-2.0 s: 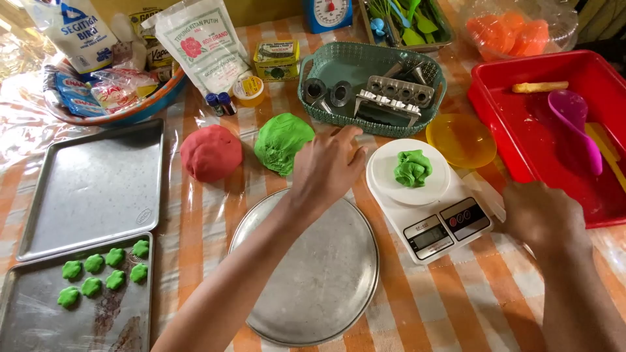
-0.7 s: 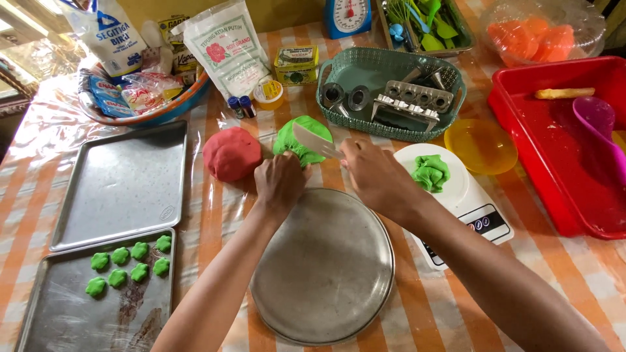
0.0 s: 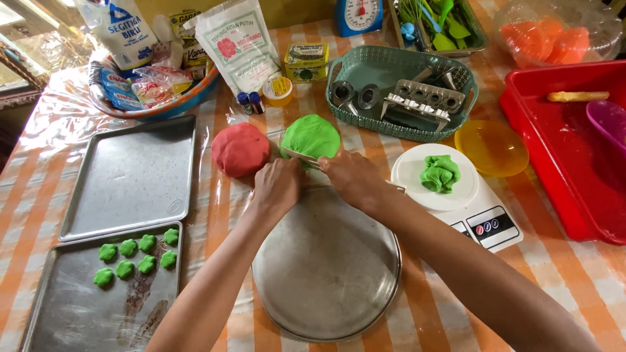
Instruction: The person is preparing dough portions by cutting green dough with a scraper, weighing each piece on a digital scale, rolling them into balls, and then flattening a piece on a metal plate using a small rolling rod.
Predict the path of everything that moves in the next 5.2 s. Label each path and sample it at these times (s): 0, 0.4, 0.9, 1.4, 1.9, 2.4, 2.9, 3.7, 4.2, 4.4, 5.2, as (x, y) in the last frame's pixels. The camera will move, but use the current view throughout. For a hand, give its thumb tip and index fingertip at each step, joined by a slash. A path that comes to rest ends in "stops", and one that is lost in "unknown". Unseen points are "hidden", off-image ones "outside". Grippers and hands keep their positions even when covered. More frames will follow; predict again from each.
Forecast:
white plastic spatula: (305, 157) (304, 161) (299, 162) (300, 168) (434, 40) (463, 29) (475, 24) (481, 26) (467, 31) (463, 32) (483, 53)
small scrap of green dough: hidden hidden hidden (294, 177) (367, 148) hidden hidden hidden hidden hidden hidden
left hand: (302, 179)/(294, 177) (287, 179)/(289, 178) (290, 179)/(287, 182) (280, 186)/(282, 187) (368, 157)/(381, 133) (432, 170)/(459, 127) (363, 195)/(349, 190) (369, 194)/(355, 190) (438, 182)/(427, 173) (432, 173)/(430, 164) (409, 180)/(442, 166)
right hand: (334, 167)/(328, 172) (326, 165)/(330, 176) (316, 172)/(324, 181) (321, 173)/(331, 180) (452, 74)/(444, 75) (479, 53)/(476, 86) (491, 47)/(484, 74) (499, 46)/(489, 70) (486, 60)/(479, 80) (481, 60)/(477, 87) (501, 92)/(499, 92)

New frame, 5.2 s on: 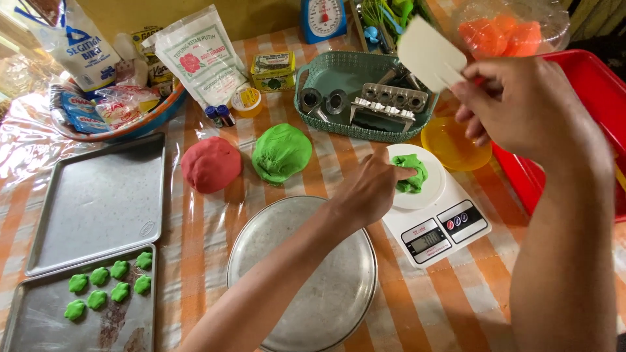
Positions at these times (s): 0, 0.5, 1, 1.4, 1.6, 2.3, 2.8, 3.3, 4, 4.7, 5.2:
white plastic spatula: (434, 57) (499, 184) (503, 183) (505, 213) (510, 240) stops
left hand: (382, 182)/(413, 165) (371, 197)/(420, 168) (265, 151)/(271, 154) (268, 144)/(275, 119) (305, 131)/(305, 119) (420, 168)/(396, 173) (391, 178)/(404, 162) (314, 139)/(313, 129) (282, 124)/(267, 121) (327, 134)/(323, 135) (403, 182)/(401, 153)
right hand: (455, 92)/(455, 92) (520, 207)/(528, 219) (517, 205)/(526, 209) (520, 220)/(512, 217) (507, 223)/(507, 220) (488, 186)/(502, 184) (411, 185)/(405, 147) (416, 167)/(414, 158) (461, 117)/(457, 111) (470, 124)/(471, 122) (418, 178)/(422, 166)

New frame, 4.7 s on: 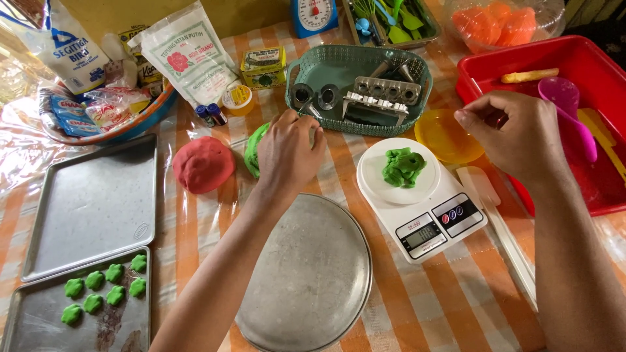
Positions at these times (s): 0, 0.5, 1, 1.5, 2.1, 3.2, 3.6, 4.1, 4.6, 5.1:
left hand: (317, 130)/(314, 131) (395, 177)/(393, 148) (373, 158)/(385, 131) (369, 160)/(380, 136) (366, 161)/(376, 142) (397, 162)/(399, 156) (300, 133)/(303, 123) (270, 131)/(267, 139) (310, 130)/(302, 148) (358, 161)/(363, 140)
right hand: (461, 116)/(462, 114) (410, 173)/(414, 161) (400, 159)/(409, 150) (404, 157)/(415, 148) (421, 141)/(427, 132) (395, 166)/(401, 157) (414, 165)/(415, 156) (419, 145)/(419, 133) (446, 112)/(447, 118) (389, 182)/(390, 151)

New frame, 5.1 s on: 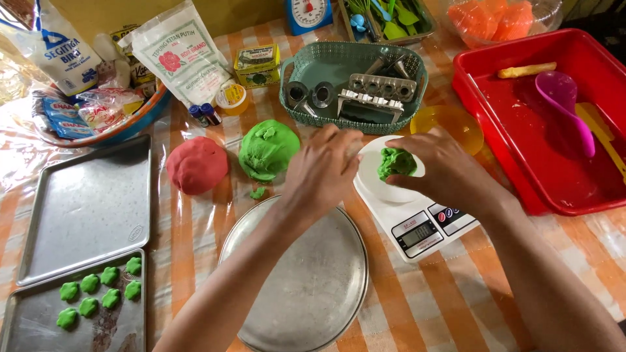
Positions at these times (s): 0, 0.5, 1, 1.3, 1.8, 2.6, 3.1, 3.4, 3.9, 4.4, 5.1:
small green dough portion: (396, 164) (398, 169) (391, 155) (274, 150) (212, 179) (103, 207) (242, 180) (225, 184) (212, 184) (239, 193) (259, 167)
left hand: (354, 159)/(358, 138) (293, 149)/(297, 136) (293, 197)/(290, 148) (251, 171)/(247, 99) (192, 144)/(233, 157) (16, 149)/(85, 141) (220, 142)/(222, 104) (169, 143)/(195, 98) (139, 147)/(166, 92) (210, 172)/(226, 118) (232, 175)/(251, 132)
right hand: (385, 181)/(386, 149) (389, 182)/(390, 164) (377, 142)/(363, 138) (297, 169)/(296, 130) (262, 120)/(237, 99) (265, 157)/(265, 158) (221, 172)/(221, 108) (227, 191)/(200, 154) (226, 210)/(219, 152) (216, 215)/(202, 153) (256, 144)/(239, 104)

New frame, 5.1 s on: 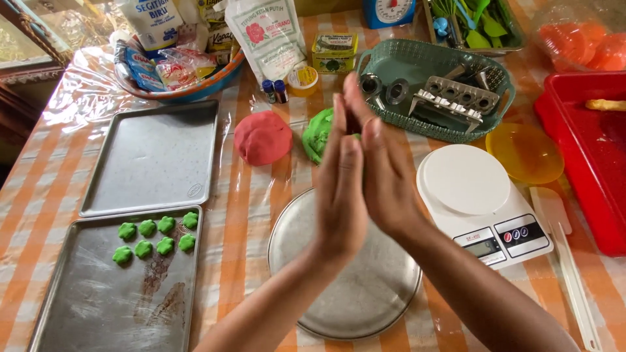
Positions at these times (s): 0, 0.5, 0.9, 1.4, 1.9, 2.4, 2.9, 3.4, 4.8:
small green dough portion: (358, 147) (351, 159) (363, 168) (332, 184) (335, 173) (363, 179) (343, 168) (321, 170) (352, 166)
left hand: (335, 149)/(350, 112) (299, 121)/(313, 82) (345, 143)/(354, 99) (305, 138)/(313, 74) (305, 135)/(314, 85) (344, 153)/(343, 107) (323, 138)/(344, 97) (308, 136)/(298, 97) (334, 138)/(343, 107)
right hand: (377, 121)/(353, 81) (365, 144)/(355, 76) (359, 144)/(364, 67) (362, 191)/(350, 99) (340, 210)/(324, 126) (349, 192)/(339, 116) (356, 195)/(351, 102) (327, 181)/(326, 116) (352, 159)/(327, 106)

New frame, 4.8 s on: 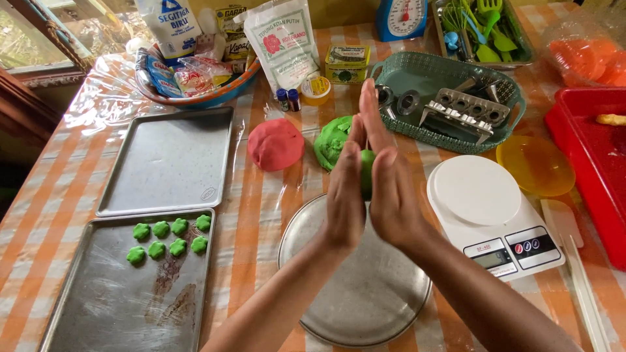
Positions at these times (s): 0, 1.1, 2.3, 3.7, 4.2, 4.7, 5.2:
small green dough portion: (367, 172) (335, 157) (347, 164) (333, 169) (339, 175) (348, 173) hidden
left hand: (350, 145)/(358, 116) (296, 129)/(321, 130) (336, 133)/(353, 114) (297, 134)/(314, 85) (309, 136)/(329, 94) (327, 154)/(347, 109) (349, 156)/(342, 108)
right hand: (369, 165)/(344, 114) (501, 112)/(528, 117) (354, 144)/(360, 90) (343, 181)/(330, 128) (340, 192)/(328, 132) (341, 200)/(337, 132) (332, 206)/(325, 140)

